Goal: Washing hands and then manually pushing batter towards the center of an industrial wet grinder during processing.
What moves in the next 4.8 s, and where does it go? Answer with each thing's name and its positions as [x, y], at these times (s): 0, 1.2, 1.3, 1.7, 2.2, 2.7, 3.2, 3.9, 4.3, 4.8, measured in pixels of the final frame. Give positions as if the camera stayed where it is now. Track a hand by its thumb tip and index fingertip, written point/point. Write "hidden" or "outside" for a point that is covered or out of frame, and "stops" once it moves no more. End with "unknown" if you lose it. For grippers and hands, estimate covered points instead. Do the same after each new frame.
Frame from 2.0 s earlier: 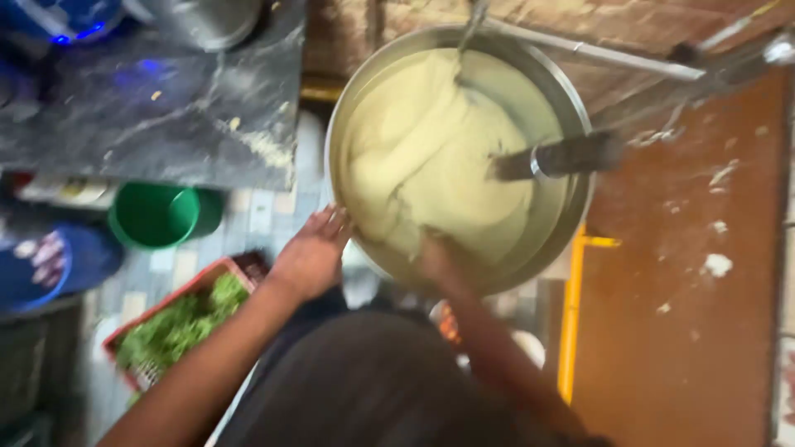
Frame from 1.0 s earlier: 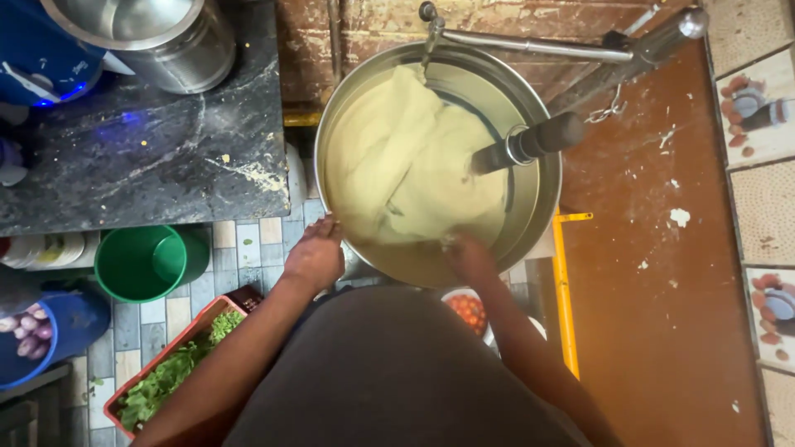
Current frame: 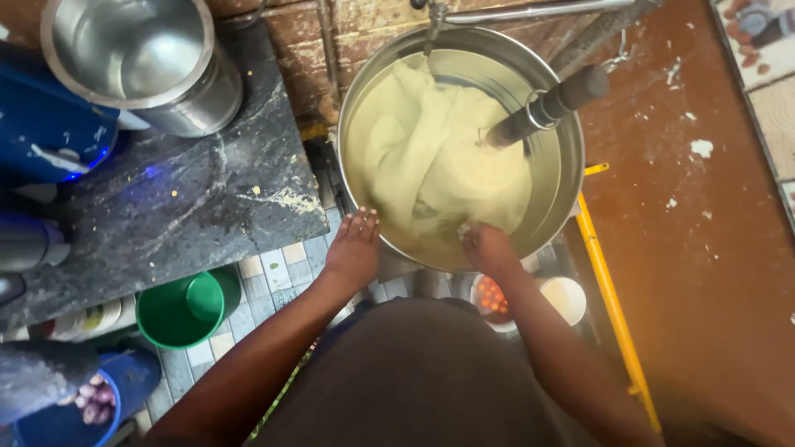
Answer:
thick pale yellow batter: [441, 151] [442, 156] [446, 155] [455, 156] [457, 159] [457, 159] [455, 158] [462, 168] stops
left hand: [370, 250]/[375, 220] [373, 249]/[375, 214] [370, 247]/[375, 211] [369, 242]/[376, 209] [372, 238]/[375, 206] [371, 239]/[376, 201] [375, 238]/[380, 207] [370, 234]/[380, 205] stops
right hand: [465, 240]/[465, 234] [471, 245]/[468, 240] [472, 246]/[469, 242] [471, 247]/[469, 242] [481, 234]/[480, 231] [459, 238]/[458, 235] [446, 250]/[440, 248] [405, 251]/[405, 248] [409, 253]/[411, 254] [450, 261]/[447, 257]

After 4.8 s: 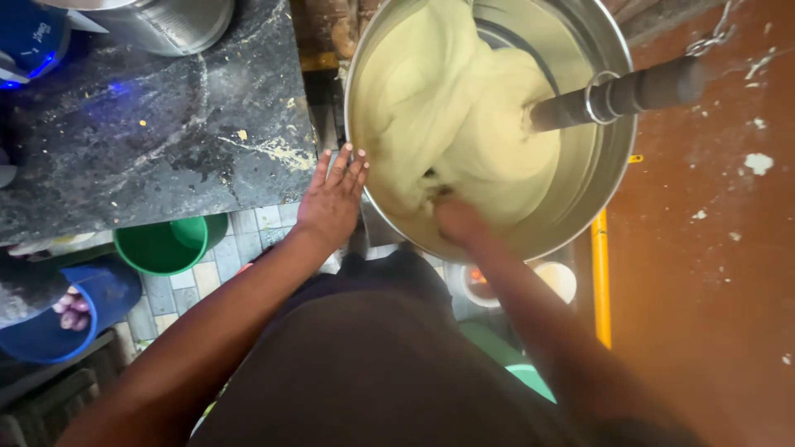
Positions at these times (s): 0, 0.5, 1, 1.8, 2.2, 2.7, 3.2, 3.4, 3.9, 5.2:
thick pale yellow batter: [462, 109] [455, 109] [446, 107] [442, 107] [428, 97] [434, 114] [444, 109] [448, 106] [450, 110] [460, 100]
left hand: [351, 197]/[365, 163] [349, 199]/[362, 162] [345, 197]/[357, 160] [348, 197]/[354, 165] [352, 208]/[356, 177] [355, 209]/[358, 175] [353, 208]/[361, 173] [353, 209]/[362, 174] [358, 210]/[368, 176] [363, 205]/[375, 168]
right hand: [448, 222]/[444, 217] [479, 189]/[476, 183] [466, 200]/[471, 207] [428, 240]/[421, 230] [419, 227]/[424, 227] [422, 235]/[422, 234] [437, 243]/[435, 240] [431, 236]/[428, 231] [447, 225]/[444, 216] [486, 201]/[487, 192]

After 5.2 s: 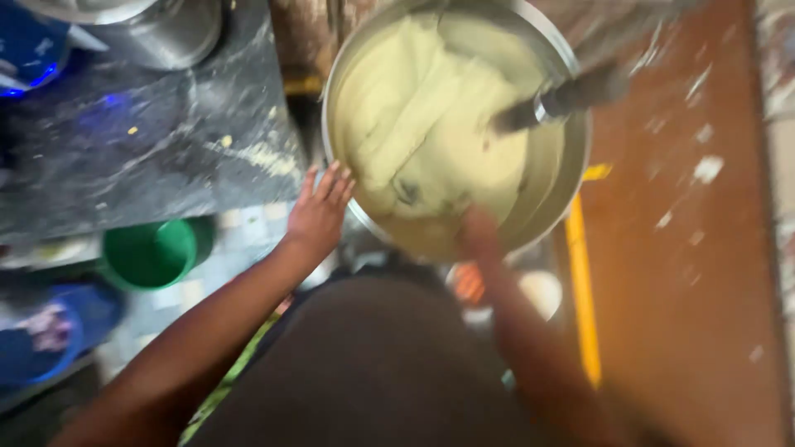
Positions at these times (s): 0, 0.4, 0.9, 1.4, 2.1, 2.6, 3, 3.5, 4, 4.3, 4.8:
thick pale yellow batter: [432, 122] [425, 129] [427, 119] [420, 133] [422, 129] [413, 128] [417, 129] [416, 126] [410, 123] [425, 124] [413, 126]
left hand: [334, 214]/[347, 179] [327, 209]/[340, 176] [336, 214]/[344, 178] [337, 216]/[340, 185] [331, 211]/[335, 178] [343, 228]/[351, 197] [344, 228]/[356, 200] [344, 229]/[356, 200] [344, 226]/[354, 199] [346, 231]/[359, 205] [348, 230]/[359, 204]
right hand: [457, 216]/[458, 208] [480, 183]/[483, 166] [464, 159]/[459, 133] [457, 160]/[448, 135] [422, 177]/[421, 171] [429, 195]/[428, 186] [431, 200]/[430, 192] [429, 210]/[439, 209] [445, 172]/[447, 169] [447, 168]/[448, 160] [420, 195]/[421, 195]

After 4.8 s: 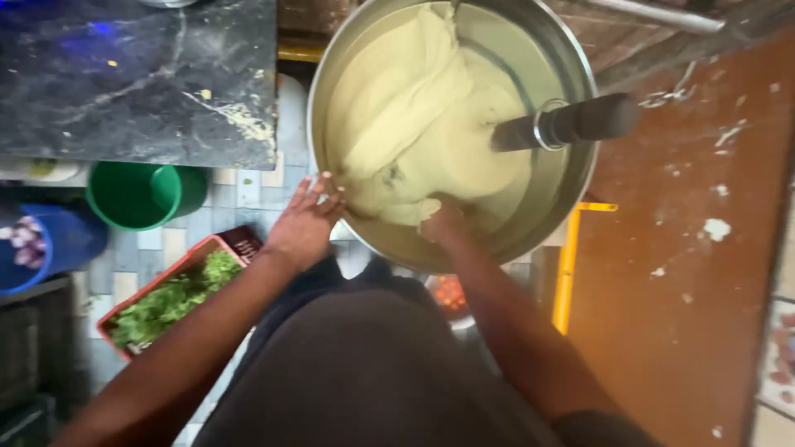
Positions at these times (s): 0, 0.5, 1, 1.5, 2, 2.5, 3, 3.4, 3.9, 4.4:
thick pale yellow batter: [425, 122] [437, 130] [433, 124] [430, 111] [440, 120] [444, 114] [446, 118] [437, 114] [426, 121] [429, 113]
left hand: [326, 231]/[345, 203] [326, 227]/[344, 199] [320, 215]/[336, 188] [341, 233]/[385, 199] [408, 264]/[459, 218] [417, 227]/[446, 193] [413, 215]/[421, 203] [381, 227]/[383, 187] [366, 228]/[357, 178] [365, 223]/[357, 178]
right hand: [417, 199]/[418, 199] [434, 227]/[441, 225] [420, 221]/[426, 213] [421, 218]/[430, 202] [427, 221]/[432, 213] [456, 217]/[464, 203] [483, 221]/[486, 214] [474, 196]/[481, 171] [455, 154]/[456, 134] [451, 160]/[448, 158]

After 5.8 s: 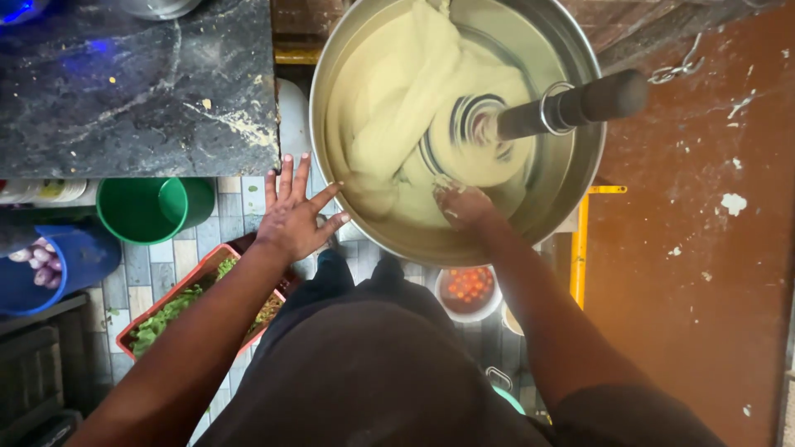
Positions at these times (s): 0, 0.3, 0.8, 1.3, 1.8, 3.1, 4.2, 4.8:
thick pale yellow batter: [422, 122] [421, 122] [419, 119] [426, 119] [433, 123] [426, 120] [432, 125] [437, 139]
left hand: [347, 218]/[338, 183] [345, 219]/[337, 185] [345, 218]/[334, 185] [341, 218]/[331, 183] [341, 216]/[334, 179] [338, 211]/[332, 173] [335, 216]/[329, 178] [336, 234]/[337, 206]
right hand: [444, 208]/[437, 196] [434, 196]/[429, 187] [443, 207]/[440, 203] [425, 187]/[424, 175] [430, 208]/[426, 194] [443, 185]/[452, 163] [434, 213]/[441, 192] [435, 235]/[429, 228]

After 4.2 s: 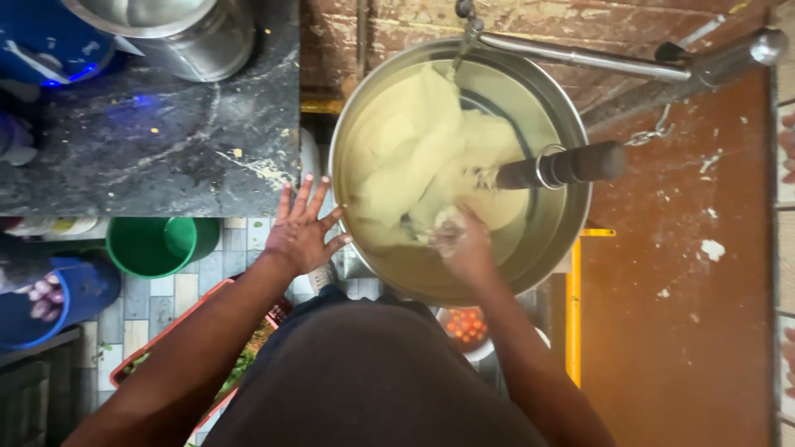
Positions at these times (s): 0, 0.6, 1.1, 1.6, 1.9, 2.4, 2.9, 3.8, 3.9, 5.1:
thick pale yellow batter: [435, 155] [437, 169] [440, 170] [448, 165] [444, 165] [441, 158] [437, 157] [432, 159] [431, 161] [418, 159]
left hand: [349, 238]/[342, 204] [350, 255]/[349, 229] [356, 245]/[352, 249] [341, 252]/[329, 227] [327, 266]/[317, 239] [310, 260]/[311, 225] [318, 259]/[322, 223] [336, 248]/[330, 209] [337, 247]/[330, 209] [346, 254]/[326, 210]
right hand: [439, 235]/[444, 215] [438, 258]/[432, 251] [431, 261]/[432, 258] [398, 270]/[396, 258] [375, 265]/[364, 252] [369, 264]/[365, 254] [379, 266]/[380, 260] [392, 251]/[390, 242] [395, 254]/[393, 244] [441, 220]/[424, 203]

